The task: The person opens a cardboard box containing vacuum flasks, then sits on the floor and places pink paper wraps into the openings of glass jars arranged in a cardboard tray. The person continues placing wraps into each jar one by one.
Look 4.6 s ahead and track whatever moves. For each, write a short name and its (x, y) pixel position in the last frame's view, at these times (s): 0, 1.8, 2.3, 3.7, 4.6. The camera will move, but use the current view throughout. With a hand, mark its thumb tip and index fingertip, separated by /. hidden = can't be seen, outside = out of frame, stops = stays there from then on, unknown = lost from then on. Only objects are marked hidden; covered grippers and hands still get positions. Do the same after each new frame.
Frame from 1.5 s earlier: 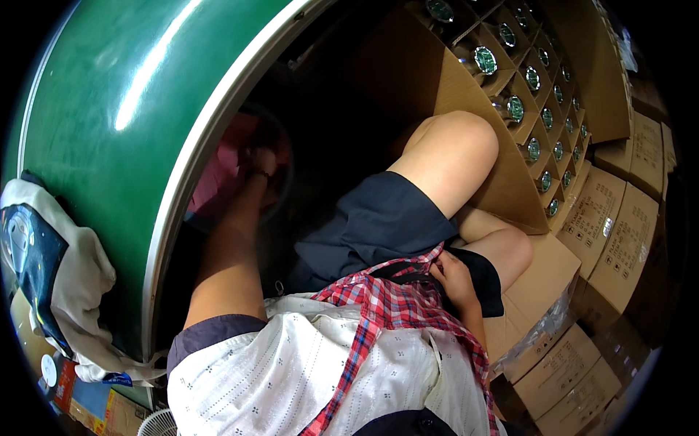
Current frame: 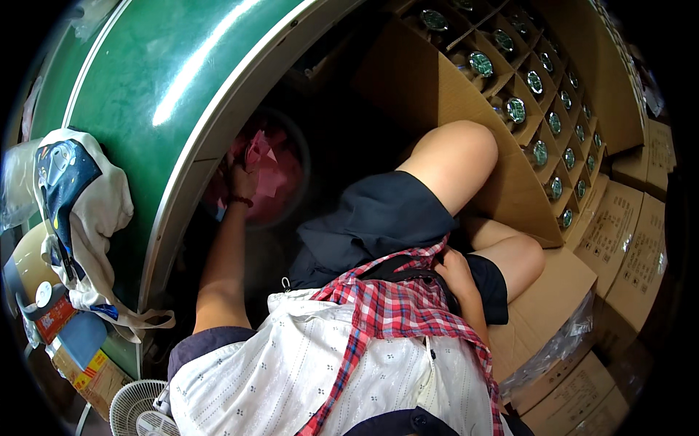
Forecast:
bunch of pink paper wraps: (258, 155) (565, 140) (560, 120) (553, 122) (564, 133)
pink paper wrap: hidden (595, 222) (566, 217) stops
left hand: (252, 157)/(245, 142) (571, 126)/(569, 129) (567, 111)/(563, 111) (560, 118)/(558, 117) (569, 129)/(565, 127)
right hand: (433, 259)/(434, 247) (590, 238)/(595, 231) (560, 227)/(561, 225) (592, 200)/(592, 190) (578, 189)/(580, 191)

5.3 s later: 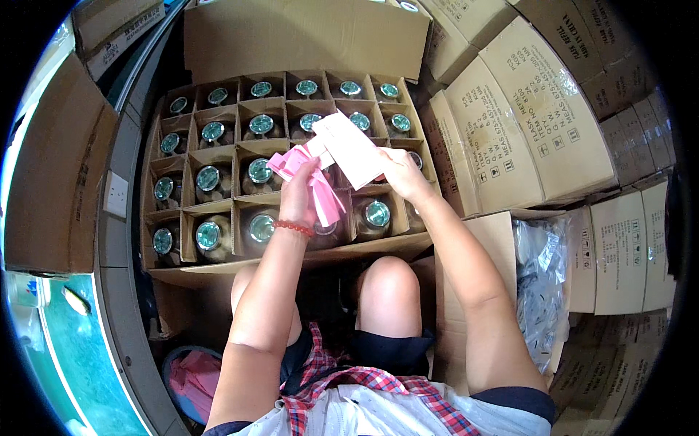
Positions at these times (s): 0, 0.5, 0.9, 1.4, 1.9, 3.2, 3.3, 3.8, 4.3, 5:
bunch of pink paper wraps: (309, 177) (313, 173) (315, 167) (309, 166) (311, 169) (286, 167) (286, 169) (290, 166) stops
pink paper wrap: (349, 148) (358, 145) (373, 128) (401, 143) (407, 121) (401, 123) stops
pink paper wrap: hidden hidden hidden hidden hidden (320, 136) (315, 144) (354, 114) (405, 91) (398, 92)
left hand: (314, 155)/(319, 157) (314, 160)/(314, 152) (307, 162)/(308, 154) (299, 160)/(301, 153) (301, 160)/(302, 155) (290, 152)/(289, 145) (290, 152)/(288, 146) (287, 157)/(283, 148) stops
right hand: (374, 151)/(365, 159) (378, 144)/(367, 155) (410, 122)/(404, 115) (406, 145)/(408, 137) (416, 123)/(415, 121) (341, 142)/(334, 155) (339, 147)/(332, 161) (371, 124)/(363, 116) (413, 88)/(410, 88) (396, 94)/(401, 86)

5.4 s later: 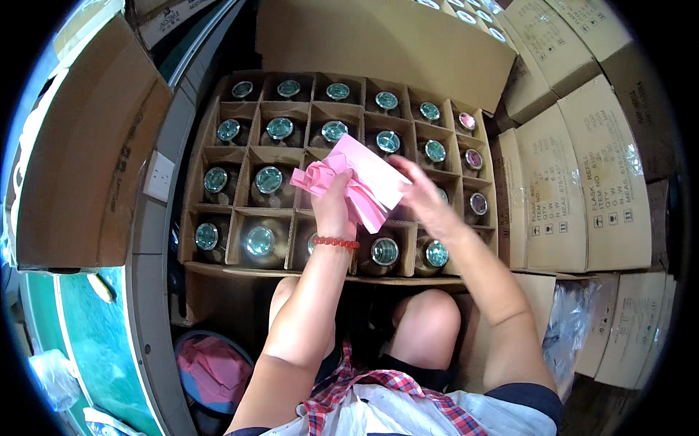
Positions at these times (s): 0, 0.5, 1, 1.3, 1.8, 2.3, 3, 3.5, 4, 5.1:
bunch of pink paper wraps: (349, 183) (349, 190) (354, 186) (352, 185) (365, 189) (355, 190) (354, 191) (356, 185) (358, 180) (328, 186)
pink paper wrap: hidden (459, 110) (434, 110) stops
pink paper wrap: hidden hidden hidden hidden (397, 148) (436, 155) stops
pink paper wrap: hidden hidden hidden hidden hidden hidden hidden hidden (389, 170) (456, 201)
left hand: (348, 171)/(341, 162) (354, 170)/(356, 169) (353, 174)/(359, 164) (354, 169)/(360, 165) (377, 179)/(382, 168) (363, 173)/(372, 167) (350, 165)/(362, 164) (322, 162)/(345, 156) (375, 176)/(370, 164) (321, 183)/(319, 174)
right hand: (401, 174)/(395, 157) (467, 117)/(462, 106) (429, 109)/(436, 103) (428, 117)/(436, 112) (403, 142)/(398, 145) (452, 148)/(444, 145) (441, 155)/(439, 148) (394, 180)/(396, 168) (416, 179)/(411, 179) (472, 198)/(477, 197)

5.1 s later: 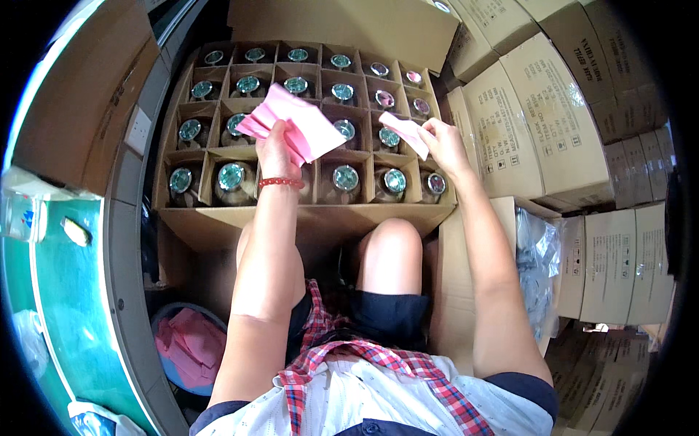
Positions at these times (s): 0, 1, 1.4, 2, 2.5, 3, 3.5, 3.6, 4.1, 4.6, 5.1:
bunch of pink paper wraps: (291, 124) (373, 166) (353, 156) (314, 172) (313, 176) (316, 177) (293, 175) (296, 172) (288, 174) (290, 171) (294, 173)
pink paper wrap: (405, 133) hidden hidden (388, 138) stops
pink paper wrap: hidden hidden hidden (345, 159) (354, 161) (340, 156) (396, 179) (403, 191) (400, 183) (394, 182) (394, 182)
left hand: (285, 120)/(282, 116) (363, 165)/(361, 146) (342, 159)/(331, 142) (326, 169)/(317, 157) (332, 172)/(327, 155) (327, 173)/(326, 158) (300, 168)/(299, 157) (301, 166)/(298, 156) (293, 167)/(290, 158) (297, 167)/(289, 155) (298, 170)/(297, 154)
right hand: (420, 130)/(424, 130) (438, 140)/(440, 136) (424, 138)/(426, 132) (366, 172)/(367, 176) (386, 159)/(385, 161) (366, 164)/(363, 141) (417, 158)/(410, 150) (410, 173)/(406, 167) (401, 192)/(398, 178) (392, 175)/(397, 160) (345, 176)/(349, 149)

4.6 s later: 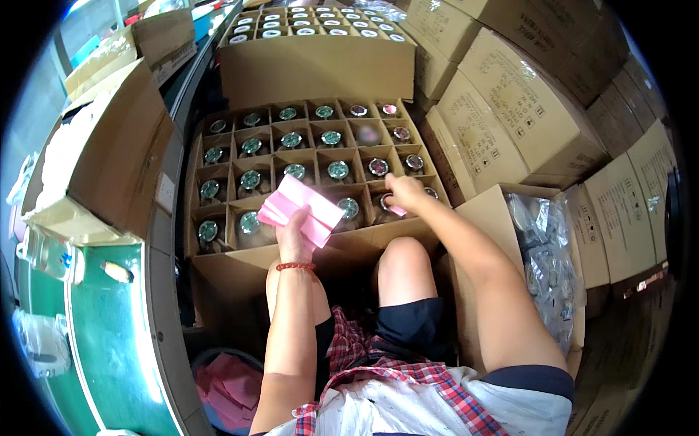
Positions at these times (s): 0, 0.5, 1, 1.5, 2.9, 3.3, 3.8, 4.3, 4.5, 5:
bunch of pink paper wraps: (300, 210) (304, 211) (304, 211) (297, 215) (288, 213) (295, 192) (287, 190) (288, 195) (279, 194) (282, 191)
pink paper wrap: hidden hidden (331, 180) (316, 202) (348, 209) stops
left hand: (305, 205)/(298, 198) (307, 208)/(304, 196) (314, 203)/(308, 192) (317, 204)/(312, 192) (285, 202)/(279, 197) (307, 177)/(306, 178) (305, 181)/(305, 180) (296, 178)/(301, 179) (275, 176)/(291, 179) (301, 179)/(296, 173)
right hand: (391, 200)/(393, 186) (345, 204)/(344, 182) (347, 181)/(353, 177) (330, 201)/(322, 197) (357, 209)/(355, 203) (331, 179)/(333, 184) (351, 154)/(346, 162) (333, 164)/(327, 157) (340, 155)/(334, 147) (317, 182)/(319, 168)

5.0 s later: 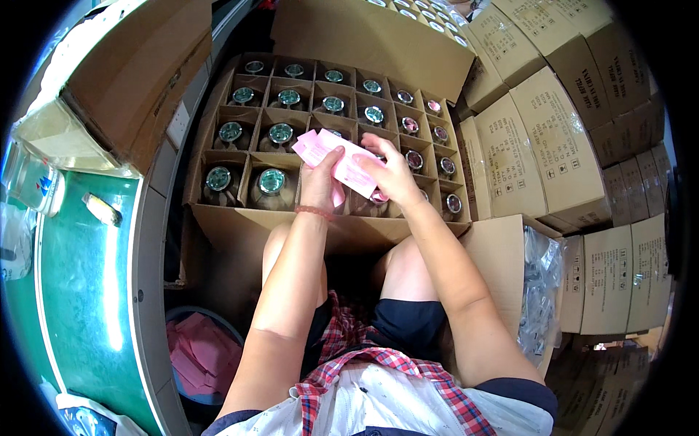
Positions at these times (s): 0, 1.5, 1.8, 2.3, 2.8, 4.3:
bunch of pink paper wraps: (316, 156) (332, 159) (335, 163) (349, 159) (350, 160) (366, 113)
pink paper wrap: (352, 166) (375, 151) stops
left hand: (341, 149)/(335, 141) (329, 144)/(328, 140) (328, 145)/(326, 144) (333, 146)/(340, 151) (341, 147)/(339, 147) (323, 213)/(320, 210)
right hand: (359, 157)/(361, 143) (359, 179)/(371, 151) (356, 164)/(362, 148) (369, 155)/(358, 150) (366, 168)/(361, 154) (378, 113)/(385, 99)

